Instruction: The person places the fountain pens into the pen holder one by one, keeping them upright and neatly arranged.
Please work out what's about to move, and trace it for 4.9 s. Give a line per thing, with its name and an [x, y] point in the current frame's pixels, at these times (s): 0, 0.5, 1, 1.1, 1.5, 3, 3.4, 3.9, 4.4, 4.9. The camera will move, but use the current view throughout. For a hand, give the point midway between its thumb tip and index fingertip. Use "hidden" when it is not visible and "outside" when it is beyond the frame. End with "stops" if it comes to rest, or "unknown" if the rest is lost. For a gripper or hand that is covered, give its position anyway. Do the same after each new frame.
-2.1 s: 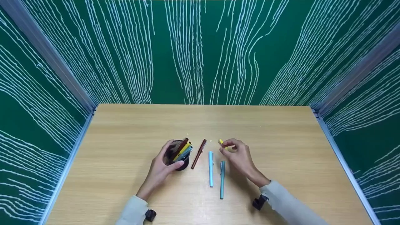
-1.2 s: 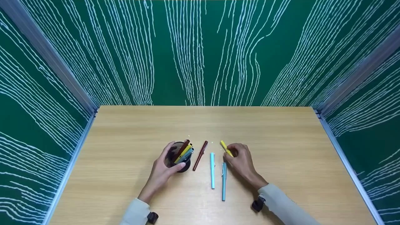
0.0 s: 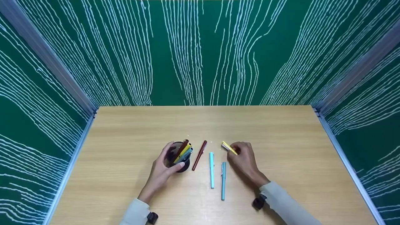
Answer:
yellow fountain pen: [233, 151] [239, 148] [238, 147] [238, 146] [235, 144] [214, 148] [208, 146] [201, 145] [194, 152] [190, 154]
right hand: [238, 149] [245, 147] [244, 145] [244, 145] [242, 144] [222, 144] [216, 142] [213, 142] [206, 149] [203, 150]

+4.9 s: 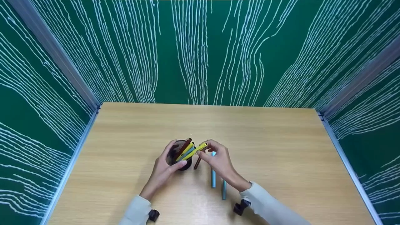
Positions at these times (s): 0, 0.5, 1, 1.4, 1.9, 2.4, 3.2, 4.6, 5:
teal fountain pen: [224, 183] [224, 183] [224, 183] [224, 183] [224, 183] [224, 183] [225, 180] [233, 171] [238, 165]
right hand: [206, 150] [213, 147] [227, 152] [233, 155] [237, 159] [236, 164] [233, 170] [238, 168] [244, 163]

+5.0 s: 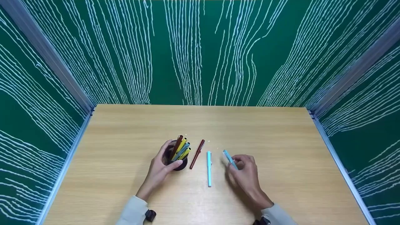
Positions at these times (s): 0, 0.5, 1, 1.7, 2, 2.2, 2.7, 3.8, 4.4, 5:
teal fountain pen: [233, 163] [233, 157] [233, 156] [224, 149] [221, 147] [218, 146] [211, 143] [193, 140] [189, 147] [186, 152]
right hand: [239, 161] [240, 155] [239, 151] [234, 145] [231, 143] [229, 143] [222, 140] [204, 137] [199, 144] [201, 145]

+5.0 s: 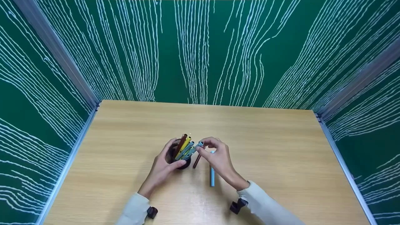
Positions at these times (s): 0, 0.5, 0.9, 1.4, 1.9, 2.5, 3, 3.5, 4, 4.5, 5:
teal fountain pen: [191, 151] [184, 157] stops
light blue fountain pen: [212, 170] [212, 170] [212, 170] [212, 170] [212, 170] [212, 170] [214, 169] [213, 168] [216, 166] [219, 163] [222, 163]
right hand: [205, 145] [207, 143] [213, 143] [218, 148] [221, 153] [223, 159] [220, 161] [219, 160] [220, 160] [223, 160] [228, 161]

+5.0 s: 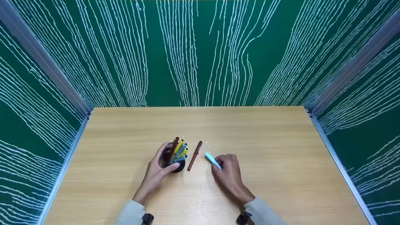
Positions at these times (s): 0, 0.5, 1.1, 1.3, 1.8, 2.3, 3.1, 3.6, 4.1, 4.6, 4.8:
light blue fountain pen: [216, 164] [220, 161] [221, 158] [220, 158] [219, 157] [215, 152] [212, 144] [208, 140] [201, 138] [193, 139] [188, 140]
right hand: [222, 162] [226, 159] [227, 156] [226, 155] [225, 153] [222, 150] [221, 141] [216, 136] [209, 135] [202, 136] [197, 137]

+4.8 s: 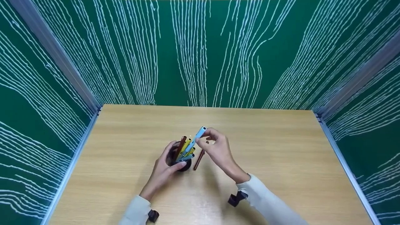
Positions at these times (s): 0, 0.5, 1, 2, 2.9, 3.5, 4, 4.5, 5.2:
light blue fountain pen: [196, 139] [185, 141] [181, 139] [182, 154] stops
right hand: [204, 137] [193, 138] [189, 136] [206, 133] [216, 147] [213, 152] [209, 151] [208, 151] [213, 152]

